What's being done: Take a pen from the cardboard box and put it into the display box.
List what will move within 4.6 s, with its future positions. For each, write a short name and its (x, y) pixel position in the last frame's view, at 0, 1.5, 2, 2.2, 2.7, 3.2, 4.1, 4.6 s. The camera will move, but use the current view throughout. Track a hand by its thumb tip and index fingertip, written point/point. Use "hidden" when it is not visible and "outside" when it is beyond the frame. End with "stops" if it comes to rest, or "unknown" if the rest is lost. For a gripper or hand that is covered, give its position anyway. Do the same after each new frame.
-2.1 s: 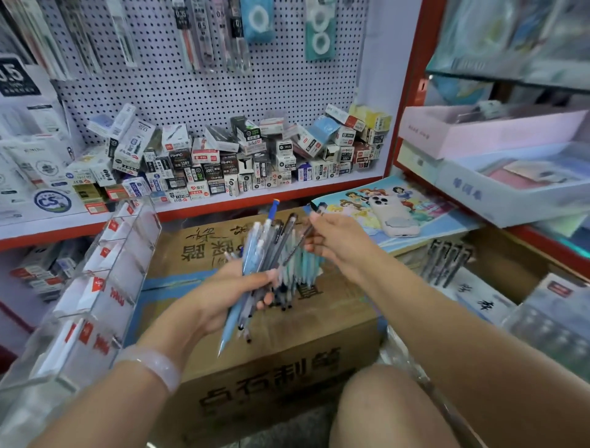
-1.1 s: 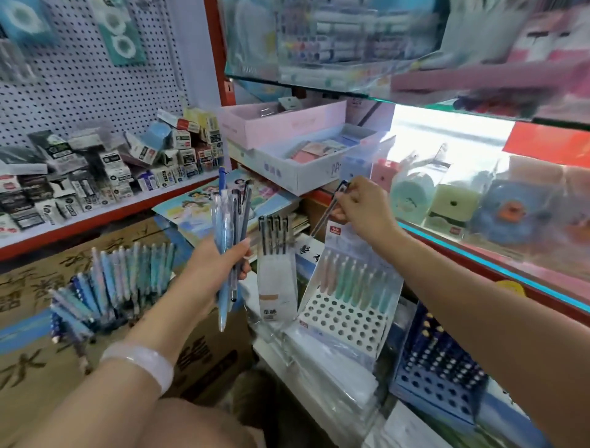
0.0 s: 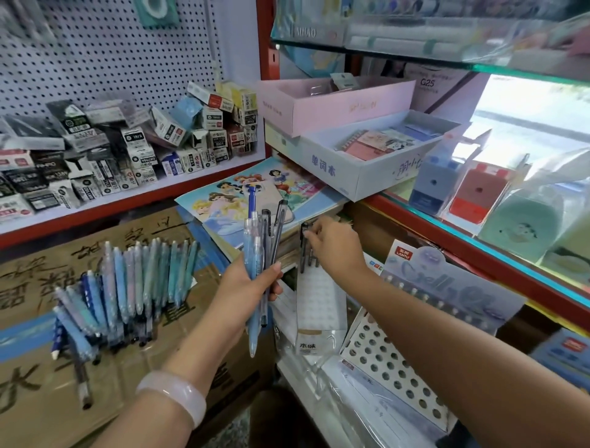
bunch of assorted pens: (258, 263) (248, 277) (246, 278) (255, 279) (264, 289) (256, 282) (257, 282) (289, 284)
black gel pen: (277, 238) (315, 241) (318, 246) hidden hidden hidden hidden hidden
black gel pen: (265, 263) (257, 274) (255, 276) (264, 276) (276, 285) (336, 221) (327, 247) hidden
light blue pen: hidden hidden hidden hidden hidden hidden (269, 268) (310, 275)
dark blue dotted pencil: (253, 226) (244, 236) (242, 237) (252, 236) (267, 246) (252, 245) (255, 240) (290, 241)
left hand: (277, 262)/(273, 263) (268, 269)/(267, 268) (267, 270)/(268, 268) (276, 270)/(279, 270) (289, 283)/(287, 281) (275, 278)/(277, 272) (275, 277)/(277, 270) (305, 280)/(318, 270)
right hand: (306, 226)/(316, 230) (317, 217)/(325, 220) (311, 225)/(322, 225) (280, 218)/(281, 227) (277, 235)/(284, 242) (353, 192)/(354, 197) (322, 234)/(333, 242) (314, 244)/(312, 258)

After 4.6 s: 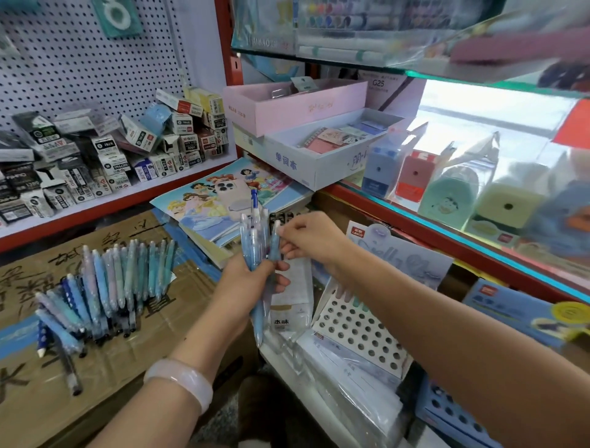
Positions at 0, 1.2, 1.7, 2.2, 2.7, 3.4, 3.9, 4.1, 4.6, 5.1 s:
bunch of assorted pens: (256, 263) (342, 304) (337, 305) (340, 310) (321, 316) (323, 317) (322, 317) (322, 318) (328, 323) (327, 337)
light blue pen: (274, 254) (419, 301) (409, 309) stops
light blue pen: hidden hidden (358, 276) (371, 283) (436, 277) (429, 308) (424, 312) (421, 314) (422, 320) (422, 320)
dark blue dotted pencil: (255, 226) (356, 262) (350, 260) (356, 264) (339, 265) (345, 265) (345, 265) (345, 267) (353, 270) (408, 256)
left hand: (271, 259)/(281, 250) (361, 296)/(370, 299) (361, 296)/(367, 290) (366, 300)/(375, 296) (344, 297)/(350, 294) (346, 296)/(352, 295) (344, 297)/(349, 295) (346, 299)/(352, 297) (357, 306)/(366, 302) (355, 324)/(363, 321)
right hand: (277, 228)/(276, 239) (421, 282)/(429, 288) (417, 297)/(421, 311) (374, 262)/(365, 264) (451, 242)/(451, 245) (430, 284)/(435, 285) (426, 288)/(427, 280) (421, 292)/(423, 291) (389, 259)/(382, 257) (432, 224)/(431, 229)

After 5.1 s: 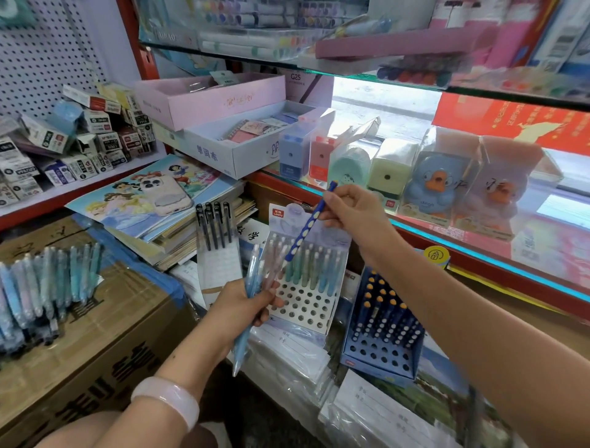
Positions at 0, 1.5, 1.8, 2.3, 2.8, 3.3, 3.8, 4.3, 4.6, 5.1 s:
bunch of assorted pens: (249, 305) (290, 316) (282, 314) (195, 287) (186, 290) (186, 285) (192, 286) (216, 285) (235, 282) hidden
dark blue dotted pencil: (309, 224) (372, 297) hidden hidden hidden hidden hidden hidden hidden hidden
pale pink pen: (274, 272) (316, 274) (310, 275) (292, 236) (271, 259) (267, 255) (269, 264) (271, 263) stops
light blue pen: hidden hidden hidden hidden hidden (189, 280) (195, 279) (222, 271) (246, 268) (325, 263)
light blue pen: hidden hidden hidden hidden hidden (182, 277) (189, 277) (213, 276) (235, 271) (248, 261)
left hand: (273, 290)/(279, 286) (309, 291)/(314, 295) (303, 290)/(308, 295) (208, 260)/(214, 268) (195, 271)/(195, 268) (194, 262)/(205, 258) (203, 271)/(212, 264) (226, 275)/(236, 270) (245, 273)/(260, 270) (255, 262)/(264, 256)
right hand: (324, 195)/(324, 199) (376, 261)/(375, 269) (322, 254)/(319, 265) (311, 214)/(311, 213) (275, 239)/(278, 240) (269, 240)/(270, 237) (270, 250)/(271, 250) (243, 242)/(235, 253) (255, 244)/(252, 252) (329, 243)/(333, 247)

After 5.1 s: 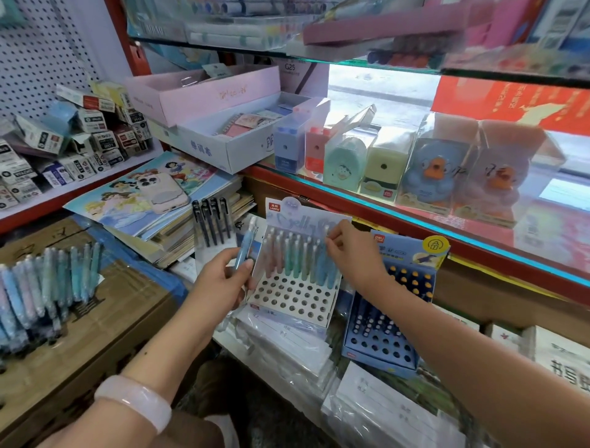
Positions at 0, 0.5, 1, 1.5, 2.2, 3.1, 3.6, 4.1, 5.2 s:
light blue pen: (323, 256) (323, 269) (322, 275) (322, 275) (322, 275) hidden hidden hidden hidden
light blue pen: (243, 257) (241, 258) (256, 269) (293, 261) (333, 272) hidden hidden hidden hidden
left hand: (250, 257)/(259, 251) (240, 264)/(254, 266) (254, 267)/(273, 270) (270, 276)/(271, 260) (272, 282)/(262, 244) outside outside outside outside
right hand: (327, 236)/(330, 239) (331, 262)/(338, 274) (290, 231)/(287, 244) (310, 233)/(306, 235) (337, 260)/(342, 263) (95, 300)/(87, 260) outside outside outside

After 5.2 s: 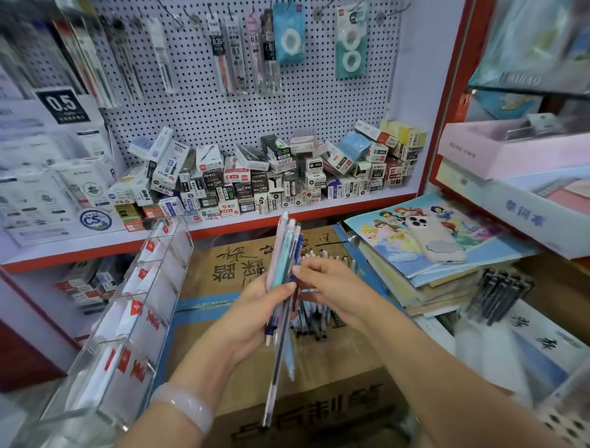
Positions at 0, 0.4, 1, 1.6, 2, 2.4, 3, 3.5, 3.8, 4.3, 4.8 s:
bunch of pastel and dark pens: (281, 282) (302, 303) (401, 263) outside outside outside outside (560, 361) (474, 314) (457, 317) (466, 322)
dark blue dotted pencil: (296, 263) (330, 269) outside outside outside outside hidden hidden hidden hidden hidden
black gel pen: hidden hidden hidden hidden hidden hidden outside outside outside (533, 304) (531, 305)
black gel pen: hidden hidden hidden hidden hidden hidden hidden hidden hidden (470, 306) (483, 307)
pale pink pen: hidden hidden hidden hidden hidden hidden hidden hidden hidden (477, 313) (492, 320)
mint green pen: (283, 259) (299, 271) (399, 240) outside outside outside outside (583, 341) (486, 297) (464, 292) (472, 295)
left hand: (296, 284)/(304, 271) (320, 296)/(331, 291) (421, 262)/(433, 263) outside outside outside outside outside (498, 324)/(504, 328) (479, 319)/(491, 319) (492, 325)/(508, 325)
right hand: (291, 268)/(284, 278) (328, 261)/(325, 271) outside outside outside outside outside (587, 376)/outside outside (543, 278)/(544, 289) (543, 270)/(543, 289)

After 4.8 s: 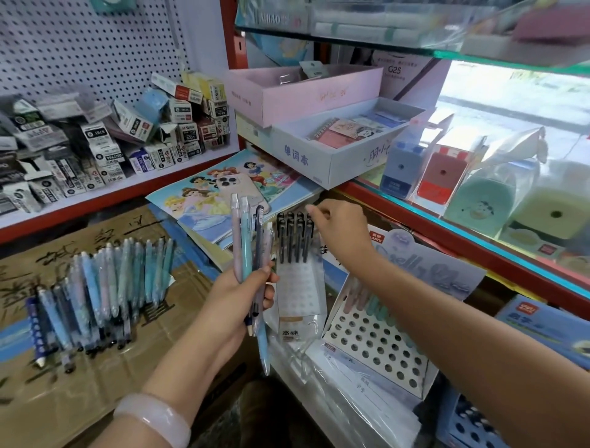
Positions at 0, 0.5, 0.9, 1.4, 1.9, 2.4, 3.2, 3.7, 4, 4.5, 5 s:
bunch of pastel and dark pens: (250, 272) (262, 287) (233, 289) (221, 288) (221, 289) (248, 296) (251, 308) (251, 303) (296, 295) (324, 306) (303, 310)
black gel pen: (257, 254) (271, 262) (310, 204) (287, 236) (285, 244) hidden hidden hidden hidden hidden hidden
pale pink pen: (265, 263) (280, 278) (245, 285) (235, 283) (237, 281) (268, 279) (376, 294) (369, 298) (381, 309) stops
mint green pen: (246, 245) (265, 257) (231, 257) (221, 259) (222, 257) (256, 265) (269, 279) (271, 284) (321, 276) (424, 256) (387, 302)
left hand: (268, 267)/(277, 264) (284, 288)/(290, 282) (256, 278)/(259, 273) (245, 278)/(248, 271) (248, 276)/(250, 272) (272, 290)/(273, 284) (265, 275)/(271, 294) (273, 279)/(274, 299) (316, 272)/(323, 294) (349, 277)/(352, 302) (298, 271)/(324, 301)
right hand: (308, 203)/(315, 219) (273, 216)/(274, 227) (335, 158)/(336, 166) (283, 214)/(292, 215) (282, 229)/(292, 230) (279, 249)/(275, 259) (386, 274)/(384, 274) (374, 287)/(375, 296) (347, 247)/(330, 259) (458, 227)/(451, 230) (397, 284)/(398, 288)

